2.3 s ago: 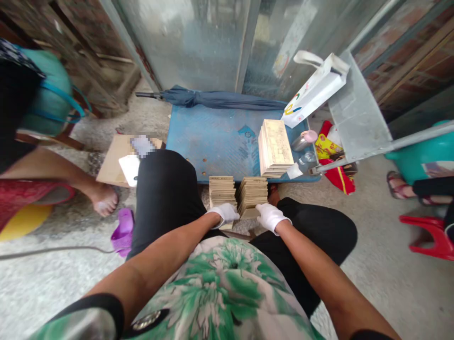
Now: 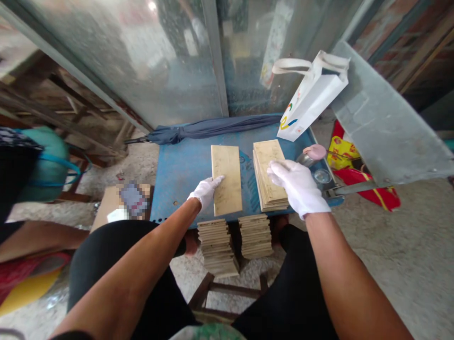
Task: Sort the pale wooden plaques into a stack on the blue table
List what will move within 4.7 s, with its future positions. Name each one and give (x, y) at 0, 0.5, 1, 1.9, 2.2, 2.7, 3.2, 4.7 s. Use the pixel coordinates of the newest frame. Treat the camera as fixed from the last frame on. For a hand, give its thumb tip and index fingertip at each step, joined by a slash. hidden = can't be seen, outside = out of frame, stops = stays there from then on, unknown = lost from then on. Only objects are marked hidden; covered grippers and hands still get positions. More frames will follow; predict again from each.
pale wooden plaque: (227, 179) (235, 183) stops
pale wooden plaque: hidden hidden hidden hidden hidden hidden (262, 252) (266, 269)
left hand: (223, 178)/(226, 179) (234, 180)/(235, 182) (234, 183)/(233, 191) (232, 184)/(228, 194) (230, 187)/(225, 199) (241, 228)/(239, 222) (252, 265)/(255, 256) (256, 276)/(260, 277)
right hand: (270, 163)/(270, 165) (264, 165)/(261, 168) (262, 167)/(260, 171) (262, 167)/(262, 171) (264, 165)/(262, 169) (273, 161)/(272, 169) (280, 169)/(279, 171) (280, 174)/(277, 176)

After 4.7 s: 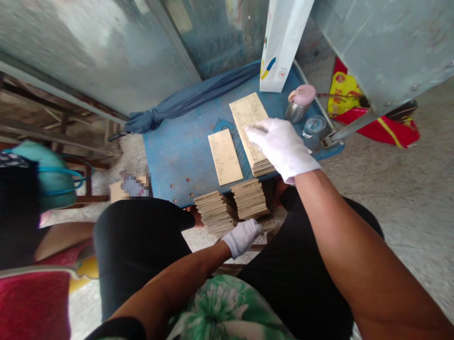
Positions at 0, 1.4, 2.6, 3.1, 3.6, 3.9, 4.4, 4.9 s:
pale wooden plaque: (264, 228) (162, 176) hidden (216, 160) (217, 160) (212, 161) (203, 163) (203, 163)
left hand: (254, 235)/(259, 235) (133, 161)/(153, 176) (139, 141)/(155, 149) (122, 145)/(145, 151) (129, 146)/(150, 150) (130, 146)/(150, 150) (131, 145)/(151, 151) (150, 148)/(165, 148)
right hand: (246, 129)/(247, 134) (185, 201)/(198, 145) unknown

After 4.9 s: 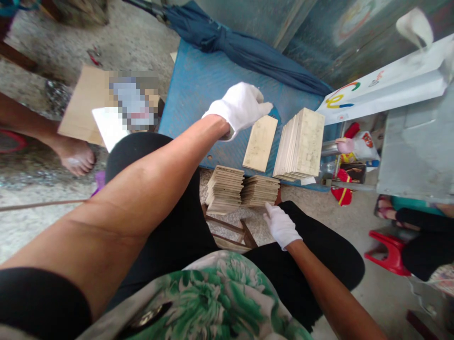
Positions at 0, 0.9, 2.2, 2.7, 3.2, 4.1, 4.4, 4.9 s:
pale wooden plaque: hidden (259, 206) (281, 196) (269, 134) (261, 130) (258, 141) stops
left hand: (271, 106)/(261, 109) (270, 120)/(259, 124) (292, 213)/(276, 197) (293, 128)/(277, 139) (284, 111)/(266, 127) (247, 80)/(234, 83) (246, 83)/(235, 86) (252, 87)/(241, 93)

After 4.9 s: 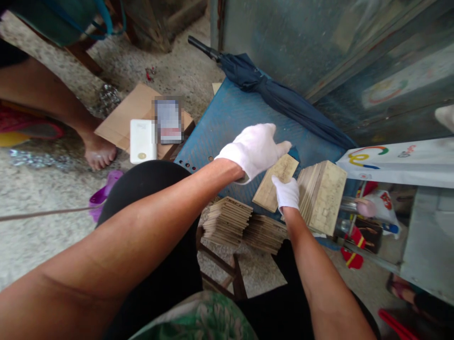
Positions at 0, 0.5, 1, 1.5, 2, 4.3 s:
pale wooden plaque: hidden hidden hidden hidden (259, 248) (284, 189)
left hand: (289, 144)/(274, 142) (298, 150)/(281, 144) (305, 172)/(285, 164) (300, 176)/(286, 166) (296, 182)/(281, 172) (304, 143)/(287, 142)
right hand: (273, 176)/(281, 177) (273, 246)/(274, 254) (266, 261)/(264, 246) (264, 262)/(265, 247) (259, 261)/(260, 260) (270, 176)/(297, 176)

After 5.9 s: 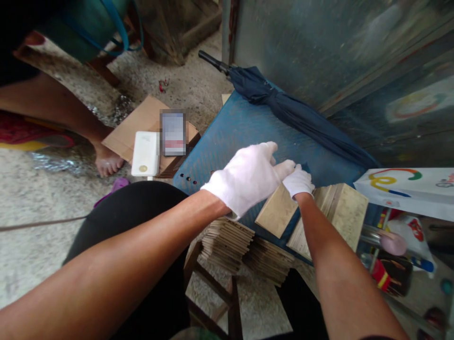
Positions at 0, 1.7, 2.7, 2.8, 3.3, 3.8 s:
pale wooden plaque: (279, 207) hidden (284, 232) stops
pale wooden plaque: hidden hidden (267, 270) (269, 270) (273, 294) outside
left hand: (292, 163)/(278, 151) (299, 180)/(286, 176) (320, 207)/(303, 201) (318, 208)/(304, 202) (314, 257)/(304, 242) outside

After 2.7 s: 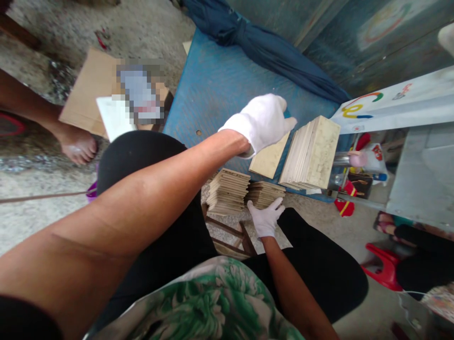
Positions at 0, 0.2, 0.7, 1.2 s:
pale wooden plaque: (264, 204) (265, 204) (270, 214) (313, 227)
left hand: (295, 117)/(282, 123) (294, 121)/(283, 126) (295, 167)/(287, 163) (307, 231)/(294, 227)
right hand: (251, 201)/(282, 199) (252, 201)/(282, 199) (269, 210)/(303, 206) (330, 222)/(405, 211)

